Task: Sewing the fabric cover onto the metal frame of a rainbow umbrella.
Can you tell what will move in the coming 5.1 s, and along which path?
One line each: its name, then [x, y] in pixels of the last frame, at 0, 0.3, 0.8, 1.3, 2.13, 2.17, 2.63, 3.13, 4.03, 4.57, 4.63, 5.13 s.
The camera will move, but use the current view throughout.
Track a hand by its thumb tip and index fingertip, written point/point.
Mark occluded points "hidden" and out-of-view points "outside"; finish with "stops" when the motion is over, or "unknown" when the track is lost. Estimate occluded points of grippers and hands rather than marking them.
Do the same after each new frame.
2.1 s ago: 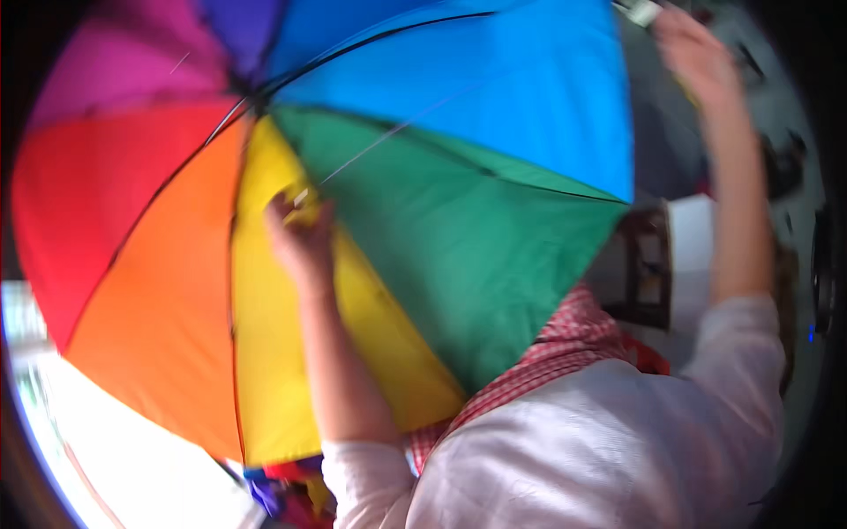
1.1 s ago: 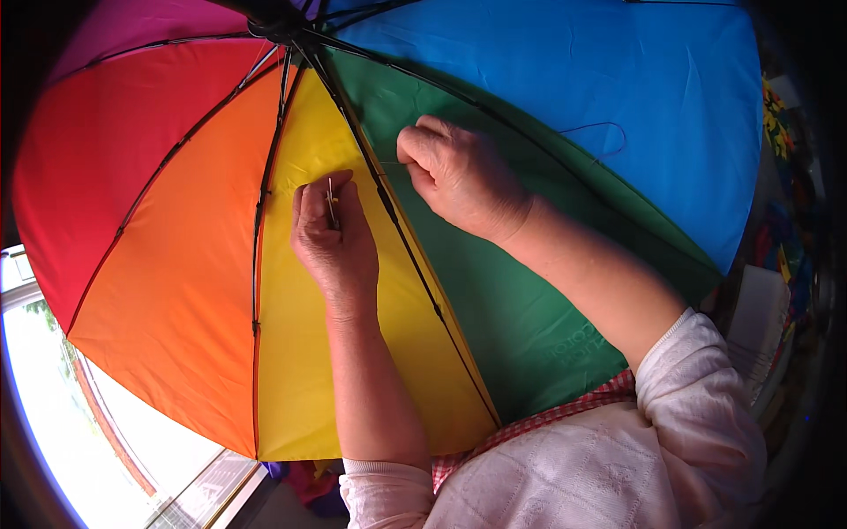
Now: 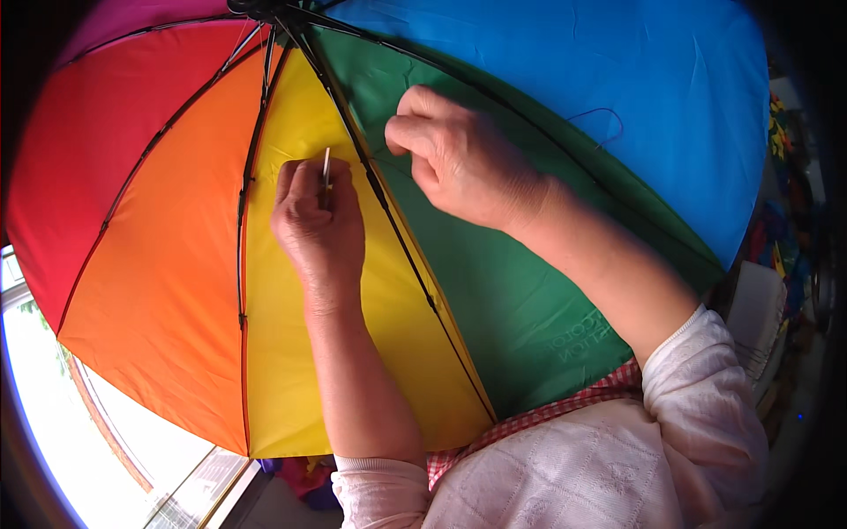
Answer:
rainbow umbrella: [357, 139] [359, 142] [362, 143] [360, 145] [363, 141] [363, 139] [362, 123] [358, 103] [380, 120] [382, 130] [384, 133] [392, 133]
small thread snips: [326, 179] [299, 193] [304, 193] [312, 194] [345, 184] [345, 182] [371, 175] [385, 132] [388, 150] hidden hidden hidden
sewing needle with thread: [388, 143] [394, 151] [389, 159] [401, 162] [381, 142] [375, 142] [648, 100] hidden [731, 32] hidden hidden hidden
left hand: [342, 174]/[343, 174] [325, 186]/[326, 190] [326, 186]/[328, 188] [332, 186]/[333, 188] [356, 170]/[356, 175] [355, 169]/[356, 174] [390, 178]/[382, 140] [384, 147]/[374, 132] [390, 150]/[382, 162] [387, 156]/[374, 161] [377, 158]/[364, 161] [378, 175]/[375, 180]
right hand: [419, 156]/[408, 154] [425, 167]/[420, 164] [416, 173]/[417, 170] [424, 173]/[431, 172] [419, 159]/[413, 156] [412, 150]/[404, 146] [672, 122]/[659, 114] unknown

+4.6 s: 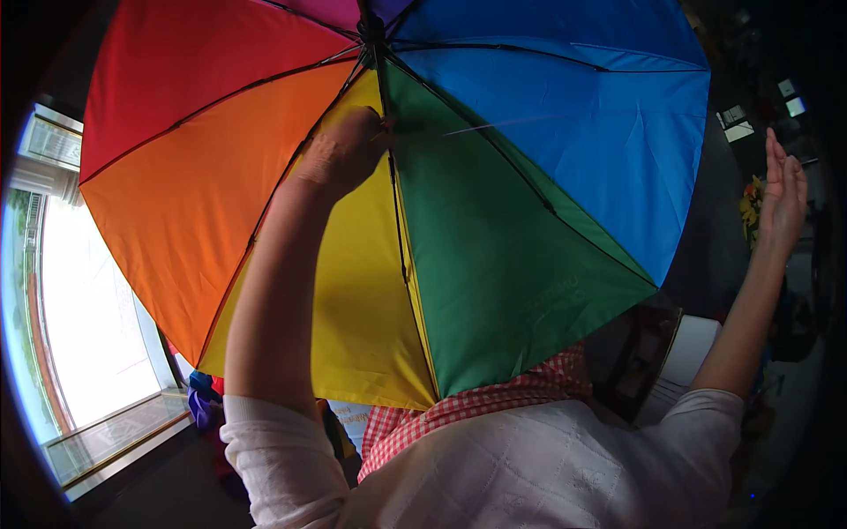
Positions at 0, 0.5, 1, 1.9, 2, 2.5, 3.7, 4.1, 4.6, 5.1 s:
rainbow umbrella: [394, 119] [399, 122] [394, 185] [396, 223] [396, 228] [398, 239] [403, 221] [409, 220] [404, 229] [407, 230]
small thread snips: hidden hidden [407, 259] [356, 285] [355, 284] [371, 277] [369, 273] [366, 280] [363, 279] [368, 270]
sewing needle with thread: [769, 134] [791, 135] [459, 286] [420, 274] [419, 277] [415, 272] [735, 185] [432, 233] [421, 270] [419, 275]
left hand: [384, 133]/[374, 135] [380, 148]/[376, 153] [408, 259]/[391, 260] [391, 279]/[395, 271] [391, 279]/[395, 270] [396, 271]/[399, 276] [416, 274]/[401, 267] [403, 274]/[402, 271] [398, 272]/[399, 269] [390, 266]/[392, 270]

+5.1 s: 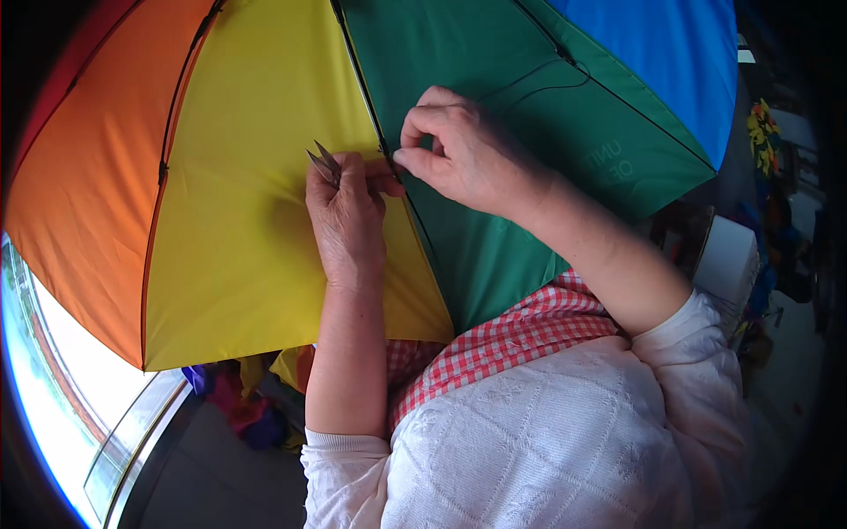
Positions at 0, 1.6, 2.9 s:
rainbow umbrella: [371, 106] [371, 106] [347, 74]
small thread snips: [327, 165] [330, 166] [358, 128]
sewing needle with thread: [394, 160] [422, 144] hidden
left hand: [354, 154]/[358, 159] [373, 143]/[381, 152] [358, 133]/[360, 132]
right hand: [417, 148]/[419, 146] [450, 149]/[451, 146] unknown

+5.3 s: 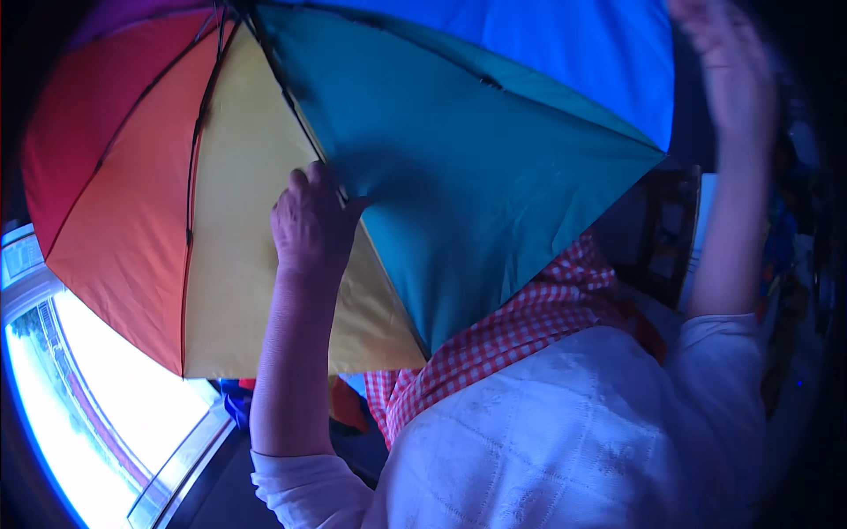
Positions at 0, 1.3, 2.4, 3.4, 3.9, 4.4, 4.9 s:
rainbow umbrella: [331, 145] [342, 87] [354, 91] [361, 63] [366, 66] [363, 71] [356, 70]
small thread snips: [340, 197] [345, 126] [301, 114] [344, 98] [341, 102] [333, 106] [311, 111]
sewing needle with thread: hidden [378, 71] [361, 73] hidden [443, 18] [707, 56] [380, 64]
left hand: [338, 192]/[326, 185] [374, 120]/[365, 136] [330, 103]/[331, 100] [383, 93]/[336, 76] [389, 94]/[341, 81] [370, 98]/[338, 91] [330, 94]/[327, 88]

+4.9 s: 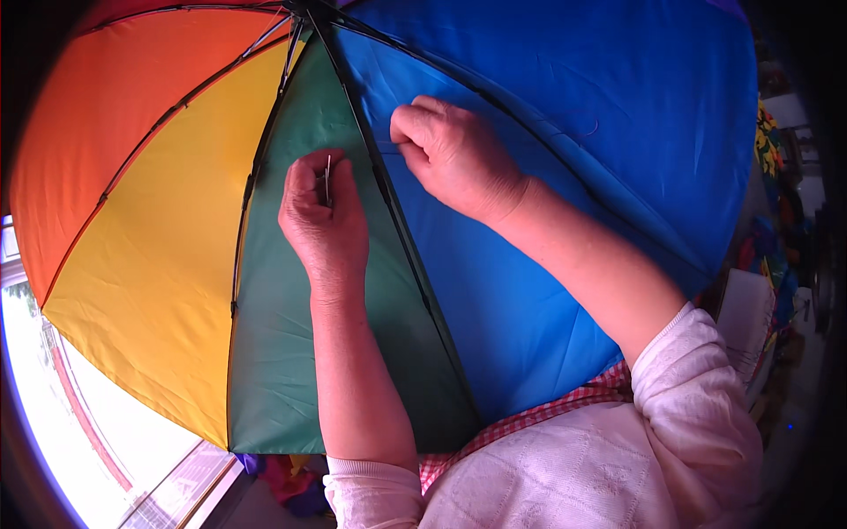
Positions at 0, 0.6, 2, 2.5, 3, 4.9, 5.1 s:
rainbow umbrella: [368, 145] [375, 162] [371, 153] [380, 152] [376, 110] [376, 160] [386, 190]
small thread snips: [327, 183] [350, 169] [348, 167] [348, 168] [388, 127] hidden hidden
sewing needle with thread: [390, 143] [367, 145] [399, 144] [639, 45] hidden hidden [582, 280]
left hand: [343, 167]/[341, 162] [352, 165]/[353, 159] [363, 161]/[360, 160] [370, 164]/[363, 131] [372, 144]/[366, 126] [352, 171]/[344, 167] [403, 261]/[384, 258]
right hand: [410, 137]/[413, 136] [395, 149]/[385, 149] [426, 168]/[425, 168] [620, 79]/[608, 68] unknown

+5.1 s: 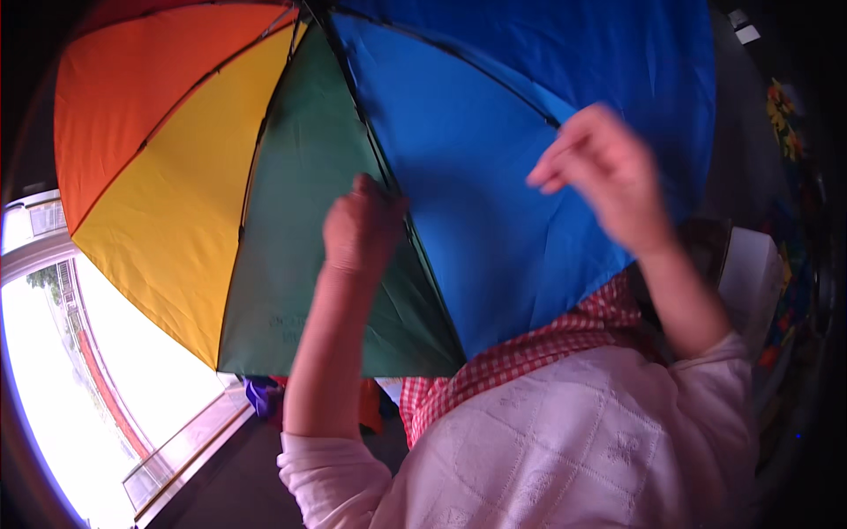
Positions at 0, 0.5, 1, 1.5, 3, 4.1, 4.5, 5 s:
rainbow umbrella: [375, 132] [386, 170] [383, 185] [386, 194] [382, 211] [393, 197] [393, 196] [391, 205]
small thread snips: hidden [366, 231] [347, 245] [353, 246] [360, 250] [357, 248] [364, 238] [359, 244]
sewing needle with thread: [532, 181] [457, 252] [418, 225] [407, 225] [475, 134] [424, 226] [414, 224] [420, 233]
left hand: [389, 193]/[373, 191] [398, 224]/[401, 229] [381, 236]/[391, 238] [385, 233]/[395, 228] [402, 235]/[392, 228] [393, 235]/[391, 227] [394, 228]/[395, 224] [377, 234]/[386, 239]
right hand: [568, 156]/[563, 152] [466, 252]/[464, 250] [431, 222]/[433, 220] [426, 219]/[423, 219] [525, 120]/[510, 110] [444, 220]/[442, 218] [427, 226]/[422, 216] [452, 239]/[434, 212]

